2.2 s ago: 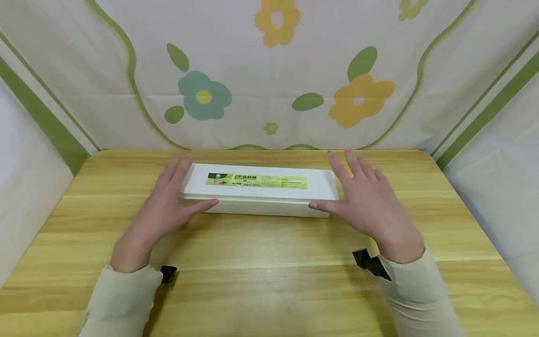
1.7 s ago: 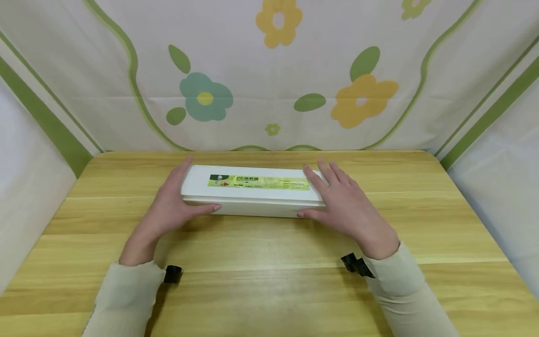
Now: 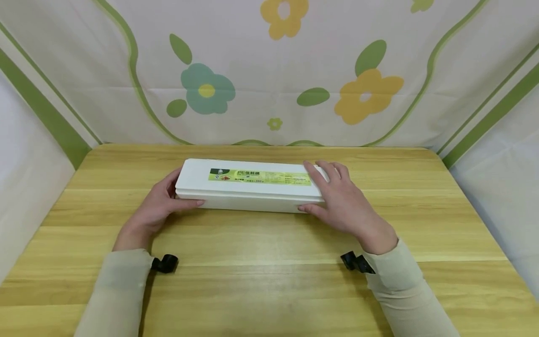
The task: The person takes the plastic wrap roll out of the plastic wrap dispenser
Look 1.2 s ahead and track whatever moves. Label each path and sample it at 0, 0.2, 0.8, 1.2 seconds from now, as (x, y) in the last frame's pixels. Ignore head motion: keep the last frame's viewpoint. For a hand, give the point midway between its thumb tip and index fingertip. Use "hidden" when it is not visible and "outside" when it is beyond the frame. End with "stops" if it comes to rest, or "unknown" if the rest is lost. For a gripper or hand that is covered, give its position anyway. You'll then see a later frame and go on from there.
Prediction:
right hand: (303, 186) (303, 185) (302, 186) (274, 184)

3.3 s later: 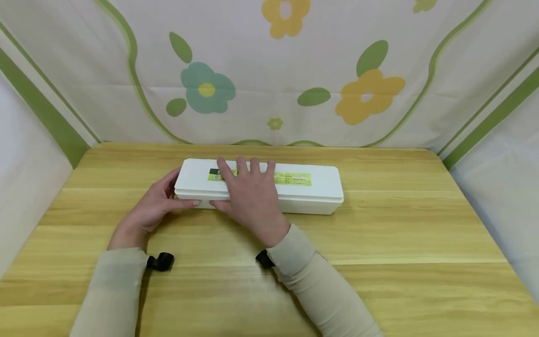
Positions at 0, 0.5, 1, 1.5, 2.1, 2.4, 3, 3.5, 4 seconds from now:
right hand: (215, 182) (214, 182) (215, 182) (214, 181) (215, 181) (214, 181) (209, 181) (220, 182) (266, 181)

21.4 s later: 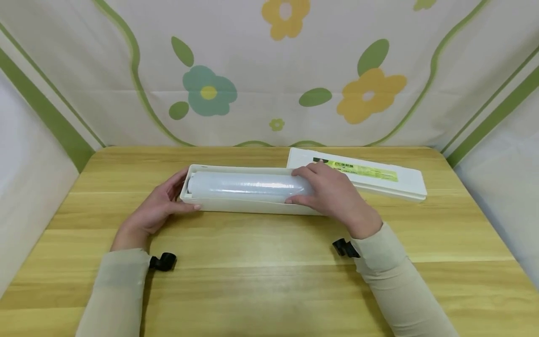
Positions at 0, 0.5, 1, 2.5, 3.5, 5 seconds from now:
plastic wrap roll: (264, 186) (265, 187) (266, 187) (267, 187) (265, 182) (309, 198)
right hand: (291, 190) (286, 191) (284, 191) (283, 190) (283, 186) (336, 201)

